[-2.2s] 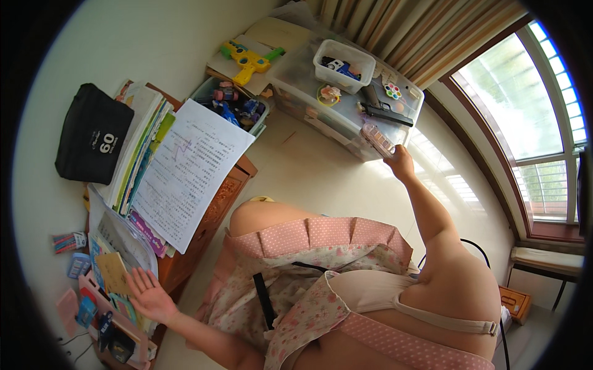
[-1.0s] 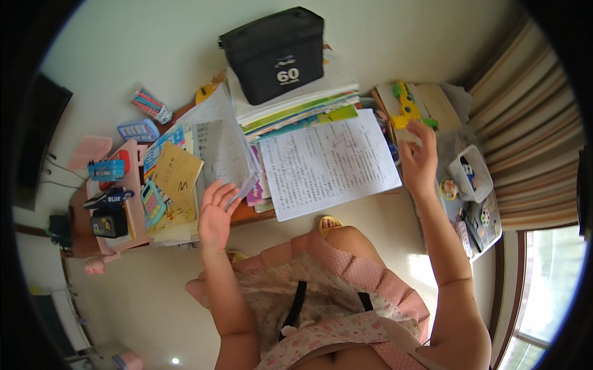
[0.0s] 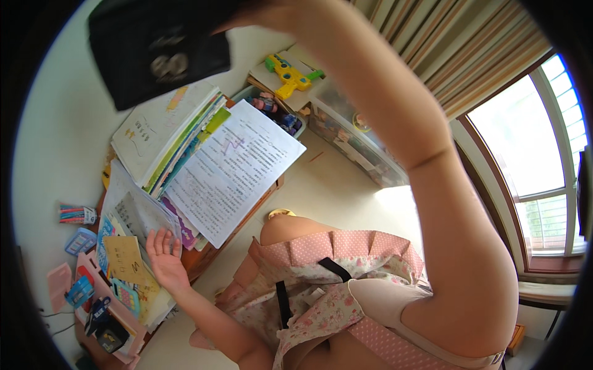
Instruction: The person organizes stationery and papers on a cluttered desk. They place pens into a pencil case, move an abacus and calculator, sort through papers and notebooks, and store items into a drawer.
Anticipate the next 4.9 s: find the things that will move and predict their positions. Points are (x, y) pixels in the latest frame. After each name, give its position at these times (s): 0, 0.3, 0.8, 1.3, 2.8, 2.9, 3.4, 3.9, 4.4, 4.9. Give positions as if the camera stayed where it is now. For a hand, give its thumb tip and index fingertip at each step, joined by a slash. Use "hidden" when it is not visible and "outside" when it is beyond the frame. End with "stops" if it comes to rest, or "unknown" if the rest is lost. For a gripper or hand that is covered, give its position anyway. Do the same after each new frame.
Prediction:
black zip bag marked 60: (159, 46) (361, 66) (344, 107) (339, 82) (334, 82) stops
small white and yellow card: hidden hidden hidden hidden (337, 76) (351, 90) (375, 136) (364, 125) (363, 130) (361, 136)
white printed text sheets: (232, 171) (232, 171) (232, 171) (232, 171) (232, 171) (232, 171) (232, 171) (232, 171) (229, 171) (194, 143)
stack of white worksheets and booklets: (141, 208) (140, 210) (142, 213) (140, 211) (141, 210) (140, 211) (145, 213) (142, 212) (139, 216) (138, 222)
left hand: (150, 257)/(152, 231) (150, 257)/(152, 232) (151, 265)/(153, 240) (153, 268)/(152, 241) (148, 263)/(147, 237) (147, 261)/(147, 235) (146, 261)/(148, 236) (151, 262)/(150, 237) stops
right hand: outside (411, 59)/(402, 64) (379, 105)/(371, 105) (362, 90)/(363, 97) (355, 81)/(355, 78) (370, 97)/(369, 94) (384, 145)/(385, 141) (359, 135)/(357, 136) (289, 116)/(288, 116) (245, 70)/(242, 81)

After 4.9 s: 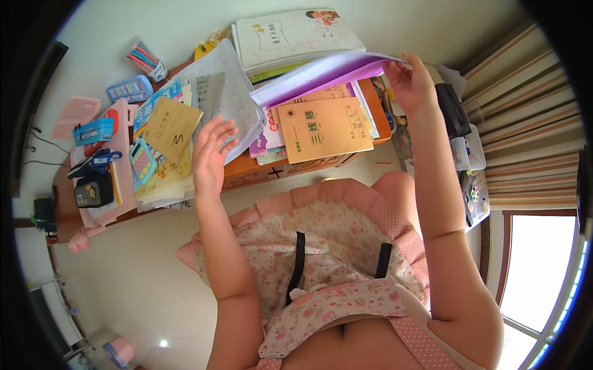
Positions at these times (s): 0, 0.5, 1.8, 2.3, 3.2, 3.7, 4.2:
white printed text sheets: (324, 74) (335, 111) (324, 112) stops
stack of white worksheets and booklets: (225, 97) (228, 97) (216, 91) (230, 100) (221, 91) (205, 92) (200, 93)
left hand: (211, 139)/(221, 118) (258, 148)/(235, 120) (218, 137)/(221, 105) (235, 141)/(217, 112) (225, 128)/(215, 122) (209, 128)/(207, 131) (203, 128)/(199, 128)
right hand: (403, 54)/(394, 60) (402, 81)/(395, 81) (256, 117)/(253, 114) (258, 89)/(238, 99) (245, 101)/(232, 108) (247, 118)/(239, 131) (243, 135)/(237, 132)

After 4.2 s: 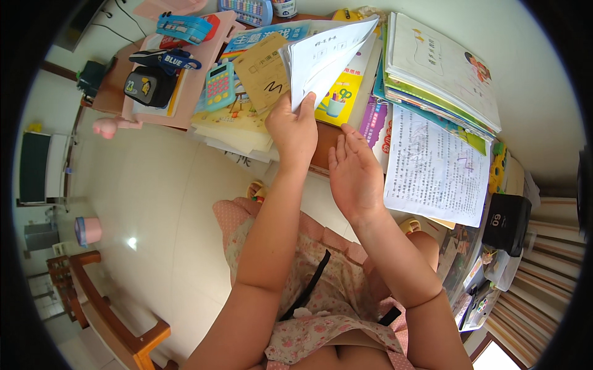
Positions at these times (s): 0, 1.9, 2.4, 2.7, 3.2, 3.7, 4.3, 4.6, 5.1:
stack of white worksheets and booklets: (329, 57) (303, 49) (372, 79) (387, 86) (411, 87) (486, 103) (471, 119) (456, 114) (450, 120)
small brown notebook marked 3: (263, 72) (263, 72) (263, 72) (263, 72) (263, 72) (274, 72) (264, 59) (371, 49) (420, 96)
left hand: (310, 96)/(305, 92) (303, 91)/(295, 91) (375, 138)/(372, 136) (381, 162)/(382, 146) (328, 112)/(317, 90) (303, 104)/(269, 81) (284, 74)/(282, 81) (364, 87)/(361, 86) (387, 105)/(371, 76)
right hand: (354, 136)/(344, 123) (349, 126)/(345, 117) (347, 154)/(396, 103) (386, 129)/(389, 121) (432, 129)/(436, 122) (494, 159)/(490, 151) (489, 168)/(486, 158) (479, 164)/(480, 157) (467, 163)/(467, 150)

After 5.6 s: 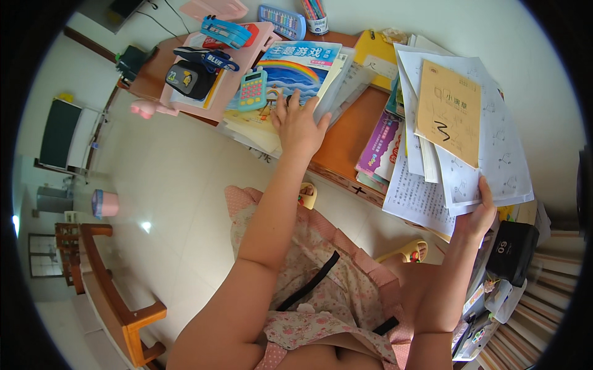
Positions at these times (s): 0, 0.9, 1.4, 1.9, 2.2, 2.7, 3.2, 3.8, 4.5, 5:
stack of white worksheets and booklets: (473, 139) (463, 125) (461, 121) (454, 124) stops
small brown notebook marked 3: (448, 113) (442, 106) (444, 106) (436, 102) stops
teal toy calculator: (252, 90) (178, 116) (175, 100) stops
rainbow cover picture book: (283, 83) (283, 83) (283, 83) (283, 83) (284, 83) (267, 77) (278, 103) (258, 94) (279, 107) (286, 65)
translucent GOOD FUTURE folder: (335, 88) (335, 88) (335, 88) (335, 88) (335, 88) (335, 88) (335, 88) (335, 88) (323, 65) (294, 69)
calligraphy print expanding folder: (352, 88) (352, 88) (352, 88) (352, 88) (352, 88) (352, 88) (352, 88) (352, 88) (352, 88) (313, 74)
left hand: (326, 119)/(308, 97) (189, 121)/(169, 127) (180, 93)/(168, 108) (229, 96)/(201, 83) (308, 114)/(293, 83) (220, 81)/(227, 60) (291, 154)/(283, 126) (204, 106)/(206, 91) (279, 160)/(286, 133) (241, 104)/(239, 93)
right hand: (482, 178)/(481, 169) (478, 169)/(475, 160) (480, 170)/(473, 161) (474, 165)/(471, 156) (470, 159)/(469, 152) stops

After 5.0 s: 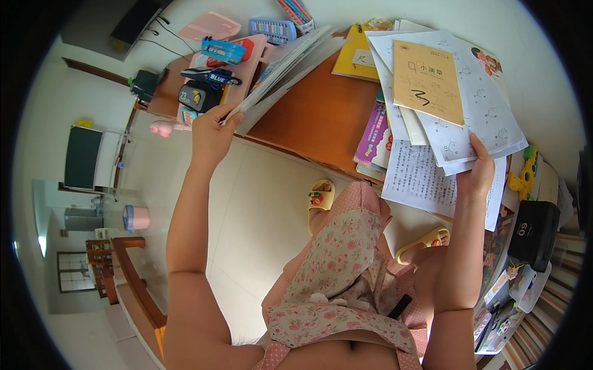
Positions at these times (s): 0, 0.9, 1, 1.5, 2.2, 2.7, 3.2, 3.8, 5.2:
small brown notebook marked 3: (427, 81) (428, 81) (428, 81) (426, 82) (426, 83) (425, 82) (426, 82) (436, 92) (436, 92)
rainbow cover picture book: (273, 74) (273, 102) (274, 101) (284, 69) (263, 107) stops
translucent GOOD FUTURE folder: (283, 76) (316, 87) (317, 89) (303, 61) (289, 58) (296, 77) (298, 89) (318, 132) (316, 171)
cream lined paper sheets: hidden hidden hidden hidden (287, 134) (329, 144) stops
calligraphy print expanding folder: (296, 79) (337, 86) stops
left hand: (241, 115)/(238, 105) (288, 139)/(293, 121) (298, 140)/(294, 122) (267, 104)/(265, 94) (203, 73)/(215, 67) (238, 97)/(246, 92) (246, 109)/(251, 108) (252, 167)/(263, 160) (266, 204)/(273, 179)
right hand: (472, 136)/(471, 130) (473, 135)/(471, 129) (473, 135)/(471, 129) (472, 135)/(472, 130) (472, 133)/(474, 130) (473, 131)/(473, 130) (478, 132)/(481, 131) (438, 145)/(438, 131) (365, 179)/(359, 160)

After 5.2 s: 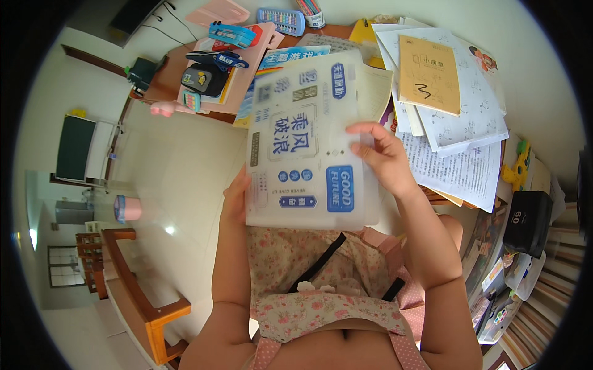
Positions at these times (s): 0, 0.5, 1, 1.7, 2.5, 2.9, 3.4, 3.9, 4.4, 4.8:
translucent GOOD FUTURE folder: (306, 143) (181, 133) (211, 103) (185, 113) (206, 87) (250, 74) (293, 92) (258, 96) (258, 96) hidden
cream lined paper sheets: (375, 92) (375, 92) (312, 91) (281, 71) (270, 79) (270, 79) (270, 79) (270, 79) (270, 79) hidden
calligraphy print expanding folder: (334, 44) (334, 44) (334, 44) (334, 44) (345, 68) (390, 34) (455, 62) (358, 83) (335, 102) (312, 130)
left hand: (254, 177)/(262, 155) (201, 137)/(207, 113) (202, 122)/(209, 102) (196, 123)/(198, 100) (202, 115)/(211, 92) (224, 112)/(235, 98) (258, 116)/(259, 98) (269, 106)/(282, 96) (279, 102)/(316, 101) (296, 116)/(332, 117)
right hand: (354, 149)/(348, 130) (376, 150)/(386, 139) (351, 120)/(352, 112) (313, 85)/(316, 82) (338, 56)/(345, 57) outside (516, 66)/(506, 68) (418, 74)/(412, 84) (341, 71)/(338, 83) (327, 91)/(332, 93)

